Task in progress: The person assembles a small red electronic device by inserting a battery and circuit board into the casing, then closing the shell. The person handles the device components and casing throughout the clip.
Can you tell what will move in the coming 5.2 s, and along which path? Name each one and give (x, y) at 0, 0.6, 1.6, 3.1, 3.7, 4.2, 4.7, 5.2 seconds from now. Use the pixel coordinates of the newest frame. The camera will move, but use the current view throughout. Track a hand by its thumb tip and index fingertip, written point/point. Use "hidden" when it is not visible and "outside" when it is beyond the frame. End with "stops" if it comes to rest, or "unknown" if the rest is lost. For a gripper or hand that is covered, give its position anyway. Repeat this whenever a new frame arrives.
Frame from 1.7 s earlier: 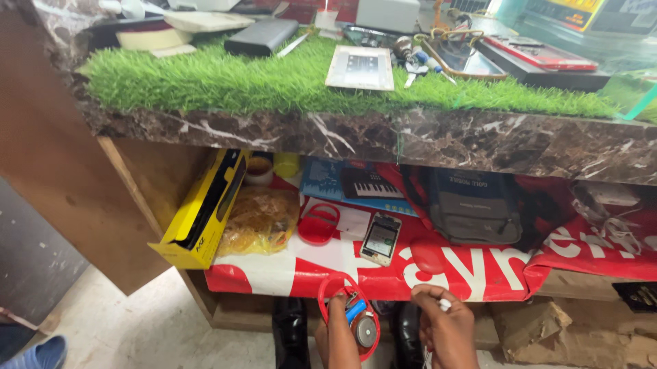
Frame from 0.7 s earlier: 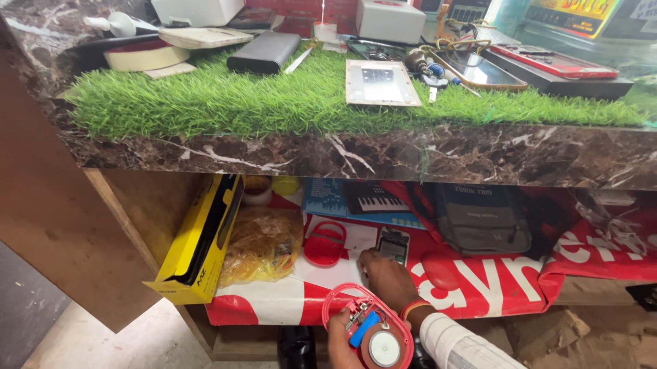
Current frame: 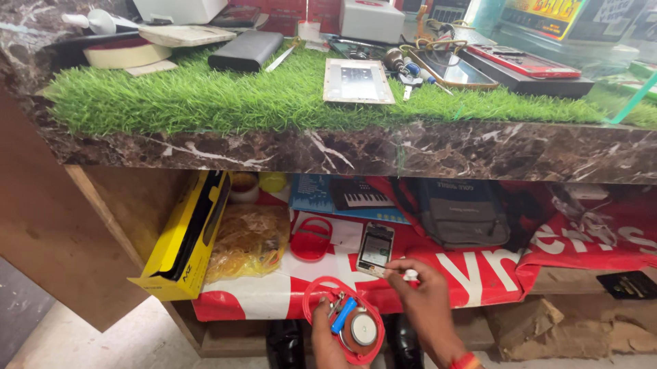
red speaker casing with blue battery and circuit board: (346, 321) (363, 324) (371, 327) (365, 325) (362, 324) (361, 322) (345, 324) (326, 316)
small red screwdriver with white cap: (410, 276) (436, 327) (430, 322) (422, 323) (420, 323) (420, 325) (420, 323) (381, 275)
left hand: (319, 298)/(346, 293) (325, 302)/(357, 289) (366, 320)/(370, 304) (364, 317)/(366, 305) (357, 317)/(350, 298) (359, 318)/(358, 304) (336, 304)/(340, 298) (300, 303)/(320, 296)
right hand: (387, 272)/(385, 269) (402, 318)/(406, 304) (402, 311)/(404, 292) (395, 327)/(396, 299) (393, 326)/(393, 300) (393, 327)/(394, 302) (395, 318)/(394, 304) (363, 273)/(363, 270)

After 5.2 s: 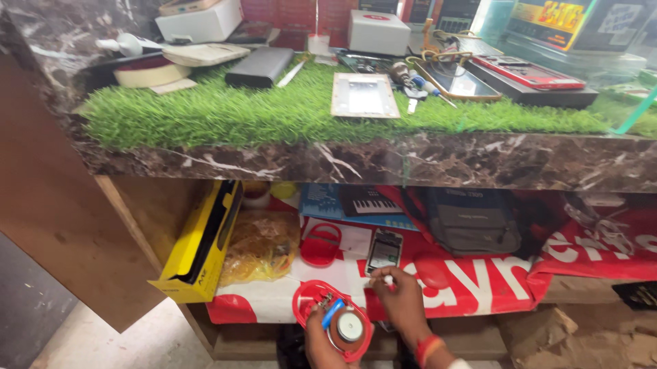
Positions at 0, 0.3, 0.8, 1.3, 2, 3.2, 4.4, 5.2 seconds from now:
red speaker casing with blue battery and circuit board: (335, 321) (340, 317) (328, 321) (327, 321) (328, 322) (358, 328) (367, 335) (366, 330)
red speaker cover with loop handle: (320, 248) (320, 248) (320, 248) (317, 247) (340, 246) (371, 304) (377, 328) (372, 325)
small red screwdriver with white cap: (389, 281) (352, 262) (383, 267) (377, 267) (369, 266) (415, 343) (397, 352) (399, 348)
left hand: (309, 308)/(329, 301) (305, 309)/(335, 297) (288, 317)/(321, 298) (282, 317)/(323, 296) (287, 319)/(318, 300) (345, 303)/(345, 286) (345, 314)/(357, 293) (326, 316)/(354, 293)
right hand: (372, 279)/(372, 275) (354, 267)/(348, 262) (377, 272)/(377, 271) (326, 266)/(326, 252) (355, 259)/(352, 264) (395, 336)/(386, 330) (359, 361)/(392, 295) (361, 359)/(390, 295)

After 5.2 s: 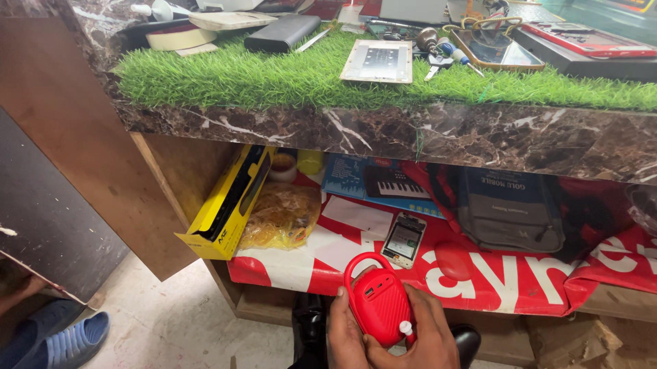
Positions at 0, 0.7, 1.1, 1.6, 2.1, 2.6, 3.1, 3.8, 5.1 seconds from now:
red speaker casing with blue battery and circuit board: (376, 309) (376, 307) (379, 309) (394, 319) (386, 310) (356, 303) (369, 305) (370, 304) (334, 321)
red speaker cover with loop handle: (380, 303) (379, 301) (381, 302) (395, 313) (386, 320) (357, 316) (367, 317) (370, 316) (343, 316)
small red screwdriver with white cap: (408, 331) (410, 330) (410, 329) (443, 323) (430, 321) (394, 338) (400, 338) (406, 335) (394, 345)
left hand: (337, 289)/(369, 272) (385, 298)/(385, 278) (395, 305)/(391, 285) (413, 332)/(407, 290) (357, 288)/(380, 285) (307, 283)/(341, 289) (321, 283)/(351, 298) (327, 280)/(350, 299) (287, 288)/(325, 278)
right hand: (368, 335)/(406, 278) (374, 336)/(407, 280) (374, 338)/(404, 294) (413, 317)/(404, 291) (398, 316)/(398, 290) (358, 330)/(364, 299) (366, 324)/(370, 296) (369, 325)/(371, 302) (345, 359)/(362, 309)

